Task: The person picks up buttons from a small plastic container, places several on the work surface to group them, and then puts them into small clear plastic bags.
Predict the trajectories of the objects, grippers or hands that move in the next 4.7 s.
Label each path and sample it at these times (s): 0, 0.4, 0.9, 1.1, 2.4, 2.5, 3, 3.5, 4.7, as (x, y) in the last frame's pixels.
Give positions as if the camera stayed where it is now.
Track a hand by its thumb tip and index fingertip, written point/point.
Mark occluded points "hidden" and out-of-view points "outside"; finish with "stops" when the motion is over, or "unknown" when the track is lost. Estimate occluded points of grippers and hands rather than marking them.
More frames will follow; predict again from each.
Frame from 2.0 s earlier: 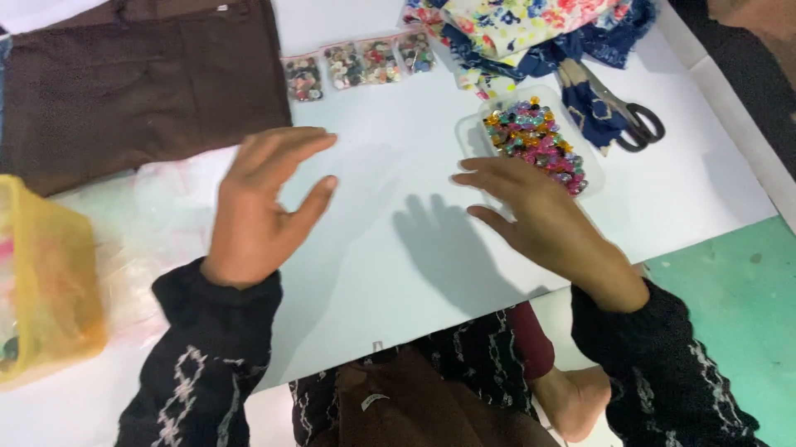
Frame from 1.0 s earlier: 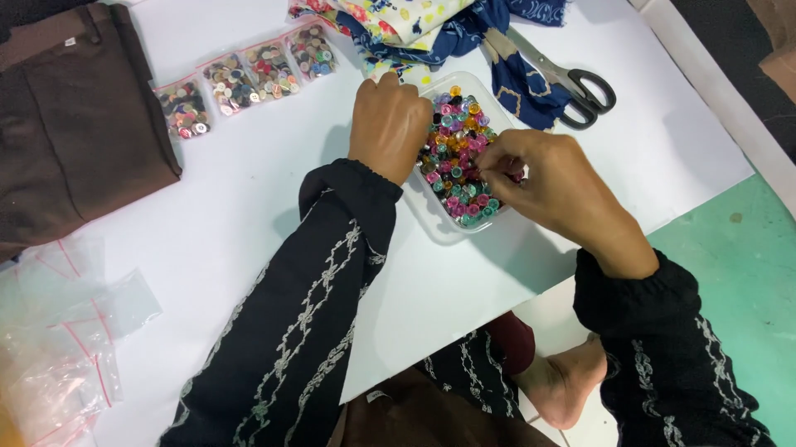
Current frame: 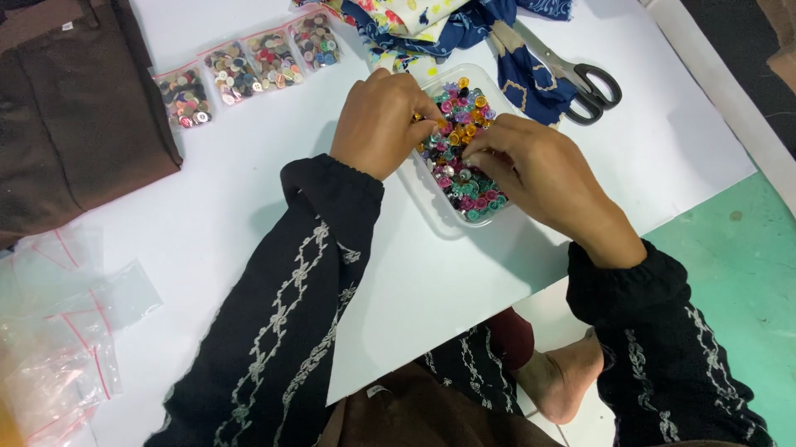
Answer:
left hand: (438, 123)/(437, 125) (435, 137)/(437, 118) (436, 150)/(432, 141) (437, 135)/(443, 128) (427, 137)/(428, 139) (436, 135)/(425, 141) (425, 147)/(415, 138) (420, 129)/(415, 147) (433, 149)/(452, 142)
right hand: (477, 156)/(467, 158) (479, 141)/(468, 143) (487, 142)/(479, 137) (491, 137)/(480, 138) (461, 171)/(442, 172) (460, 184)/(454, 174) (469, 168)/(459, 181) (456, 161)/(456, 165) (480, 133)/(468, 130)

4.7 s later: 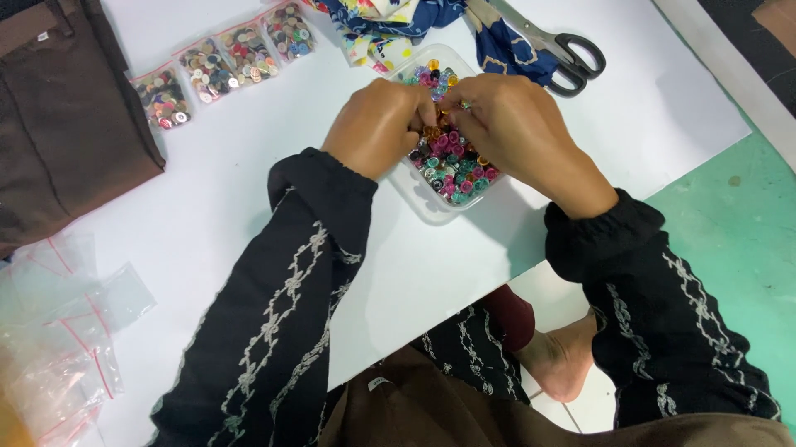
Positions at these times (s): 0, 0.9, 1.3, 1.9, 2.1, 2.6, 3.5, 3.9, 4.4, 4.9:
left hand: (412, 132)/(430, 123) (391, 103)/(404, 128) (414, 120)/(411, 114) (392, 90)/(402, 105) (406, 115)/(404, 114) (413, 124)/(409, 115) (205, 232)/(190, 216) (214, 238)/(184, 197) (208, 244)/(171, 196) (477, 234)/(468, 199)
right hand: (455, 111)/(443, 109) (430, 169)/(429, 153) (444, 148)/(442, 165) (478, 93)/(461, 100) (447, 98)/(442, 106) (431, 123)/(427, 129) (195, 223)/(187, 227) (213, 200)/(171, 196) (218, 227)/(181, 211) (411, 123)/(400, 117)

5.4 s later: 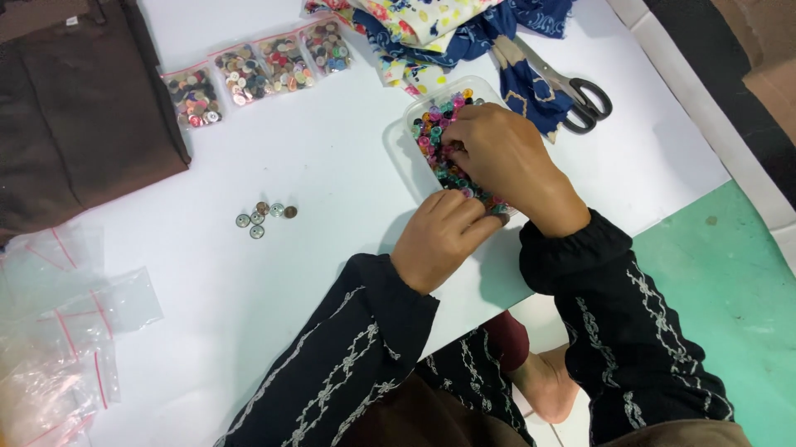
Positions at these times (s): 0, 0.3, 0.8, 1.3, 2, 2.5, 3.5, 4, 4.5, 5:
silver metal button: (243, 221) (243, 221) (243, 221) (243, 221) (243, 221) (243, 221) (243, 221) (242, 245) (237, 227) (237, 227)
silver metal button: (262, 207) (262, 207) (262, 207) (262, 207) (262, 207) (262, 207) (262, 207) (262, 207) (255, 211) (245, 211)
silver metal button: hidden (459, 143) (469, 141) (285, 215) (285, 205) hidden hidden (281, 201) (283, 200) hidden
left hand: (496, 210)/(492, 223) (492, 211)/(502, 220) (483, 237)/(496, 230) (255, 239)/(228, 197) (264, 218)/(274, 213) (280, 240)/(284, 237) (276, 246)/(253, 209) (258, 249)/(231, 203) (255, 231)/(246, 203) (253, 233)/(242, 204)
right hand: (457, 155)/(452, 145) (467, 143)/(457, 133) (471, 144)/(459, 136) (288, 218)/(277, 214) (291, 206)/(279, 199) (281, 214)/(274, 205) (291, 216)/(283, 209) (287, 215)/(274, 198) (285, 197)/(280, 194) (285, 222)/(277, 218)

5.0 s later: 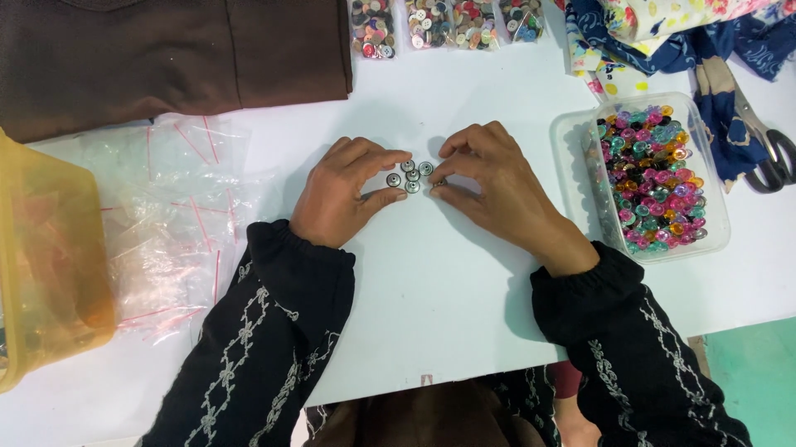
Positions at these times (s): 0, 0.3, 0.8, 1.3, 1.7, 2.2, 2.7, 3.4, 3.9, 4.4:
silver metal button: (393, 180) (393, 180) (393, 180) (393, 180) (393, 180) (393, 180) (393, 180) (393, 180) (418, 171) (412, 172)
silver metal button: (413, 175) (413, 175) (413, 175) (413, 175) (413, 175) (416, 174) (421, 170) (428, 166) (432, 164) (436, 170)
silver metal button: (408, 165) (408, 165) (408, 165) (406, 164) hidden hidden hidden (441, 158) stops
silver metal button: (425, 169) (425, 169) (441, 170) hidden hidden hidden hidden (445, 172) stops
silver metal button: (438, 181) (451, 173) (451, 173) (454, 175) (457, 178) hidden hidden (459, 178) (459, 162) (457, 162)
left hand: (403, 188)/(409, 157) (401, 189)/(408, 157) (401, 188)/(407, 156) (401, 192)/(404, 141) (399, 192)/(402, 141) (399, 192)/(402, 141) (397, 191)/(402, 143) (430, 191)/(425, 143) (446, 177)/(441, 148) (448, 175)/(444, 152)
right hand: (440, 188)/(436, 182) (451, 179)/(445, 172) (441, 176)/(434, 165) (428, 193)/(405, 171) (436, 184)/(432, 163) (430, 192)/(416, 179) (418, 193)/(411, 190) (455, 194)/(443, 147) (459, 168)/(446, 147) (455, 167)/(454, 154)

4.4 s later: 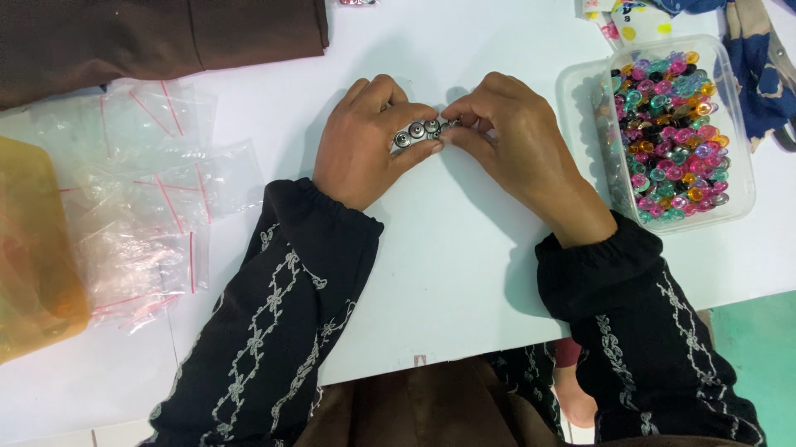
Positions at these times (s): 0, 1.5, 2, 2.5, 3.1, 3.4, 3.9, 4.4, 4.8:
silver metal button: (402, 139) (402, 139) (402, 139) (402, 139) (380, 139) (390, 138) (405, 137) stops
silver metal button: (397, 140) (397, 140) (397, 140) (397, 140) (397, 140) (404, 135) (411, 128) stops
silver metal button: (460, 122) (460, 122) (460, 122) (464, 122) (468, 123) (454, 136) (450, 126) (433, 118) (427, 121)
left hand: (439, 141)/(434, 114) (418, 149)/(420, 110) (417, 150)/(420, 109) (403, 151)/(406, 101) (387, 157)/(390, 131) (400, 139)/(412, 114) (407, 147)/(409, 118) (417, 151)/(424, 123) (409, 144)/(403, 118)
right hand: (446, 132)/(445, 116) (434, 148)/(436, 118) (435, 132)/(437, 121) (428, 136)/(419, 114) (456, 147)/(441, 102) (454, 144)/(426, 119) (457, 126)/(435, 106) (446, 117)/(430, 106) (448, 122)/(425, 112)

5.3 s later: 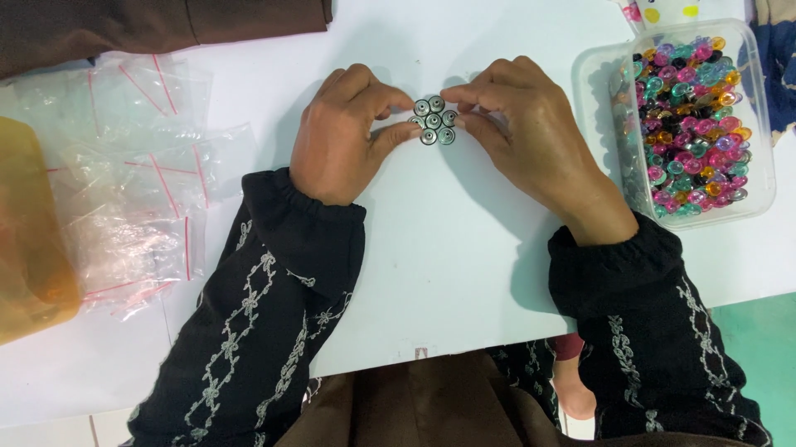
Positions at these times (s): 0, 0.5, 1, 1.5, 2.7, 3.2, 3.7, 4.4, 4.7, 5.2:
silver metal button: (417, 123) (415, 126) (415, 126) hidden (422, 135) (410, 142) (398, 150) hidden hidden hidden
left hand: (420, 127)/(406, 107) (434, 154)/(419, 96) (428, 143)/(417, 93) (408, 130)/(410, 108) (431, 141)/(428, 108) (429, 142)/(439, 135) (424, 151)/(432, 126) (424, 117)/(435, 93) (431, 150)/(431, 103) (434, 151)/(426, 100)
right hand: (458, 117)/(444, 91) (450, 134)/(437, 95) (462, 121)/(447, 95) (455, 130)/(447, 119) (453, 157)/(456, 108) (450, 149)/(443, 130) (460, 143)/(446, 121) (455, 139)/(447, 114) (455, 145)/(442, 111) (436, 134)/(431, 103)

